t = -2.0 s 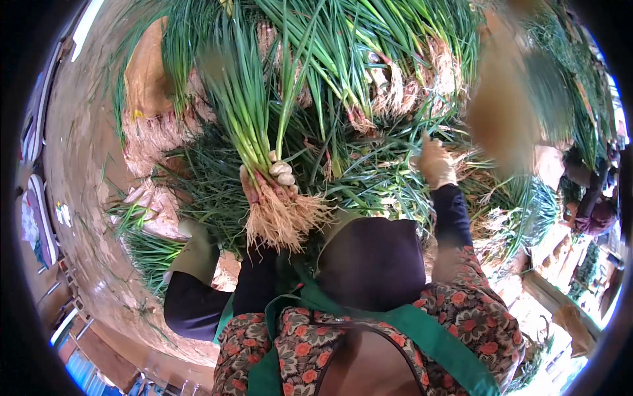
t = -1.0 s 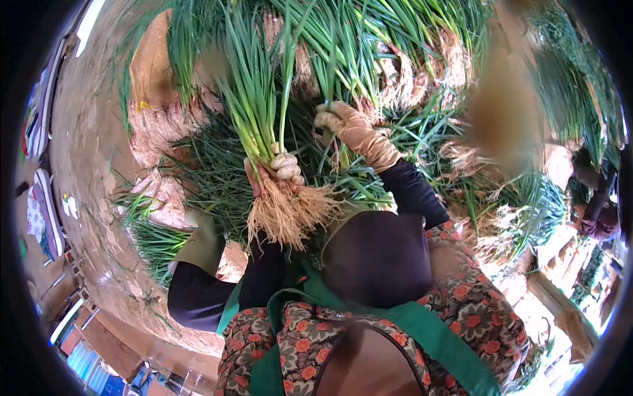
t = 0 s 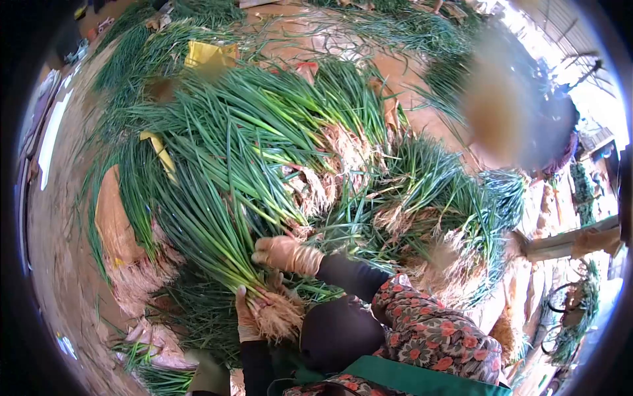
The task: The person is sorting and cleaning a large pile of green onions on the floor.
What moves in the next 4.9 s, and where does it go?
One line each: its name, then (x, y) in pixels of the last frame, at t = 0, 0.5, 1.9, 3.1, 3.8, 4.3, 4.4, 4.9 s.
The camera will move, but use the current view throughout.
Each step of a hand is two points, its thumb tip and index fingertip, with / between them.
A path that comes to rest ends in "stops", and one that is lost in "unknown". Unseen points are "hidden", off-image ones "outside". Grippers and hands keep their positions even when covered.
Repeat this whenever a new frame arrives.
left hand: (237, 288)/(257, 282) (230, 292)/(254, 283) (233, 282)/(249, 277) (233, 276)/(253, 269) (230, 282)/(247, 273) (234, 276)/(252, 273) (236, 275)/(254, 269) (232, 274)/(260, 261)
right hand: (258, 259)/(260, 252) (277, 285)/(270, 279) (248, 240)/(246, 246) (237, 229)/(237, 233) (243, 244)/(245, 244) (257, 261)/(261, 257) (270, 259)/(274, 251) (300, 228)/(299, 221)

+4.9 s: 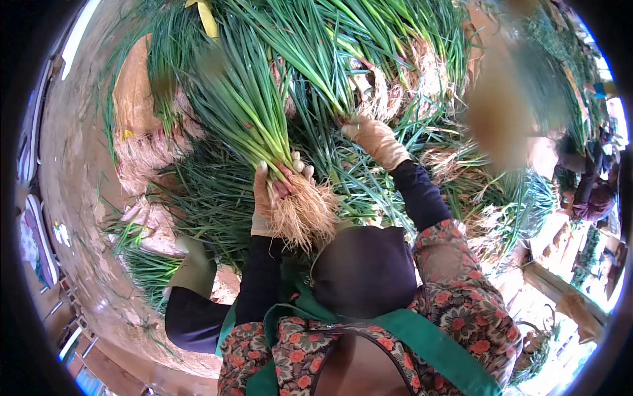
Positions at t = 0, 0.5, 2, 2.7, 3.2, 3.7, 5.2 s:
left hand: (261, 161)/(299, 153) (275, 160)/(299, 156) (259, 161)/(302, 147) (255, 171)/(281, 151) (266, 165)/(290, 161) (259, 171)/(279, 172) (267, 170)/(291, 162)
right hand: (351, 131)/(352, 123) (305, 137)/(300, 150) (348, 117)/(355, 116) (340, 138)/(342, 134) (331, 185)/(329, 168) (297, 127)/(291, 129) (316, 151)/(319, 150)

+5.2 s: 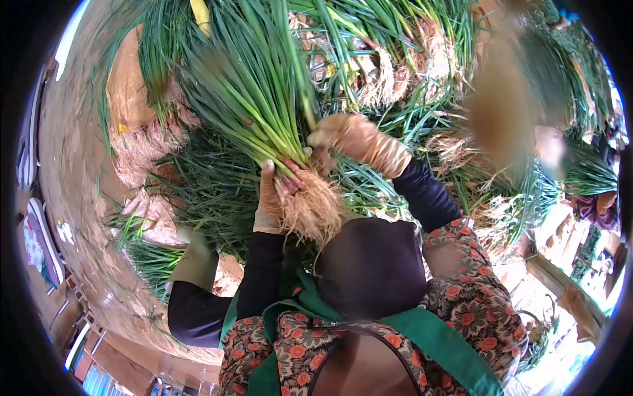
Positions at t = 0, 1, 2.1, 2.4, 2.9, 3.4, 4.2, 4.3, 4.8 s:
large bunch of green onions: (271, 134) (259, 139) (272, 108) (287, 110) (354, 133) (285, 144) (246, 159) (239, 159) (122, 237)
left hand: (264, 161)/(291, 151) (247, 168)/(285, 157) (257, 168)/(305, 147) (296, 152)/(345, 136) (379, 138)/(413, 133) (298, 163)/(348, 146) (258, 195)/(286, 177) (259, 179)/(294, 155) (141, 247)/(152, 205)
right hand: (317, 139)/(320, 137) (286, 140)/(291, 143) (352, 102)/(354, 91) (302, 168)/(305, 160) (314, 156)/(319, 152) (364, 179)/(366, 165) (295, 154)/(298, 137) (279, 210)/(262, 168) (309, 152)/(310, 103)

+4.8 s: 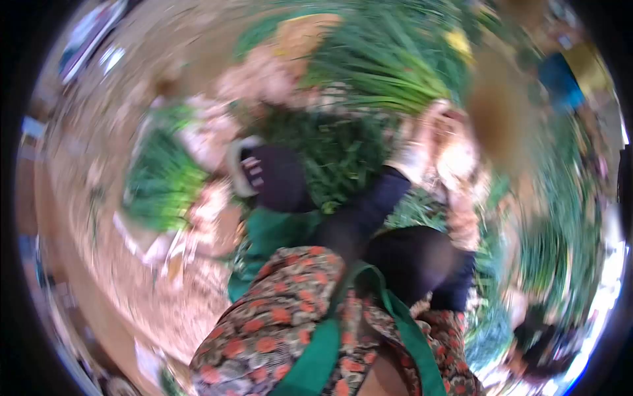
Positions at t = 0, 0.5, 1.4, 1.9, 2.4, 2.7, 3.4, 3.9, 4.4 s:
large bunch of green onions: (410, 94) (158, 103) (174, 194) hidden hidden hidden hidden hidden hidden
small bunch of green onions: hidden hidden hidden hidden (448, 128) (418, 136) (421, 140) (423, 146) (415, 134)
left hand: (437, 108)/(444, 109) (178, 97)/(183, 95) (178, 226)/(172, 226) (205, 106)/(205, 99) (426, 145)/(424, 145) (411, 153)/(413, 160) (415, 155)/(422, 166) (416, 164)/(416, 165) (415, 156)/(414, 161)
right hand: (454, 152)/(455, 142) (466, 159)/(463, 160) (419, 192)/(417, 182) (339, 194)/(330, 184) (449, 156)/(451, 158) (441, 152)/(424, 155) (439, 147)/(431, 144) (426, 152)/(418, 158) (408, 181)/(410, 180)

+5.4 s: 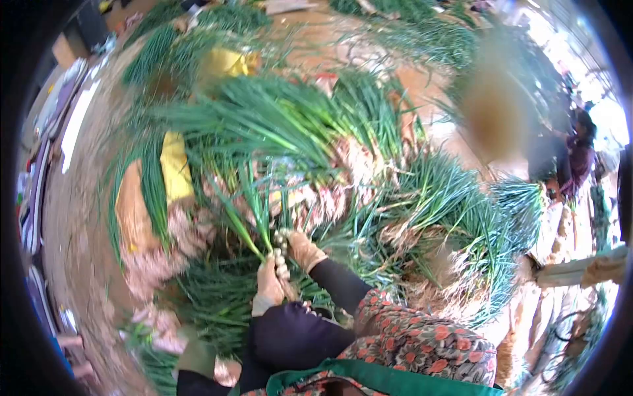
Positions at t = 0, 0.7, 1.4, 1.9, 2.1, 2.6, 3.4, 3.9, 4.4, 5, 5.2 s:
small bunch of green onions: (259, 236) (144, 234) (222, 242) (229, 250) (253, 239) (250, 245) (249, 238) (250, 248) (218, 246) (252, 240) (254, 241)
left hand: (271, 253)/(278, 252) (152, 262)/(151, 268) (237, 249)/(243, 242) (250, 259)/(251, 249) (275, 247)/(274, 245) (263, 259)/(266, 253) (270, 246)/(271, 244) (268, 256)/(268, 251) (229, 259)/(230, 256) (273, 248)/(272, 248) (277, 252)/(276, 253)
right hand: (280, 231)/(277, 234) (325, 200)/(323, 191) (346, 204)/(346, 187) (262, 211)/(264, 210) (270, 234)/(270, 237) (263, 241)/(262, 245) (290, 272)/(285, 266) (280, 237)/(276, 243) (273, 265)/(273, 256) (286, 262)/(285, 258) (288, 263)/(281, 257)

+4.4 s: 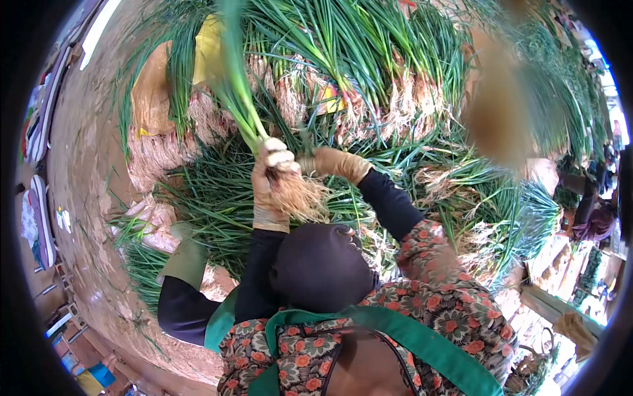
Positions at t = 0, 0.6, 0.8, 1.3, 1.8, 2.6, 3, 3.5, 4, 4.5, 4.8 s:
small bunch of green onions: (252, 129) (291, 134) (292, 136) (295, 141) (288, 139) (279, 143) (280, 147) (270, 150) (238, 170) (219, 174) (148, 200)
left hand: (261, 147)/(264, 144) (314, 148)/(312, 148) (315, 155)/(314, 156) (314, 159)/(313, 159) (314, 158)/(315, 156) (296, 160)/(304, 159) (290, 162)/(298, 161) (269, 164)/(281, 163) (243, 181)/(258, 184) (240, 187)/(234, 177) (163, 196)/(161, 191)
right hand: (302, 169)/(304, 160) (323, 169)/(322, 164) (327, 171)/(318, 161) (337, 127)/(332, 134) (301, 125)/(304, 123) (289, 128)/(288, 127) (296, 124)/(290, 139) (292, 125)/(283, 141) (324, 124)/(322, 127) (302, 147)/(301, 144) (229, 210)/(228, 219)

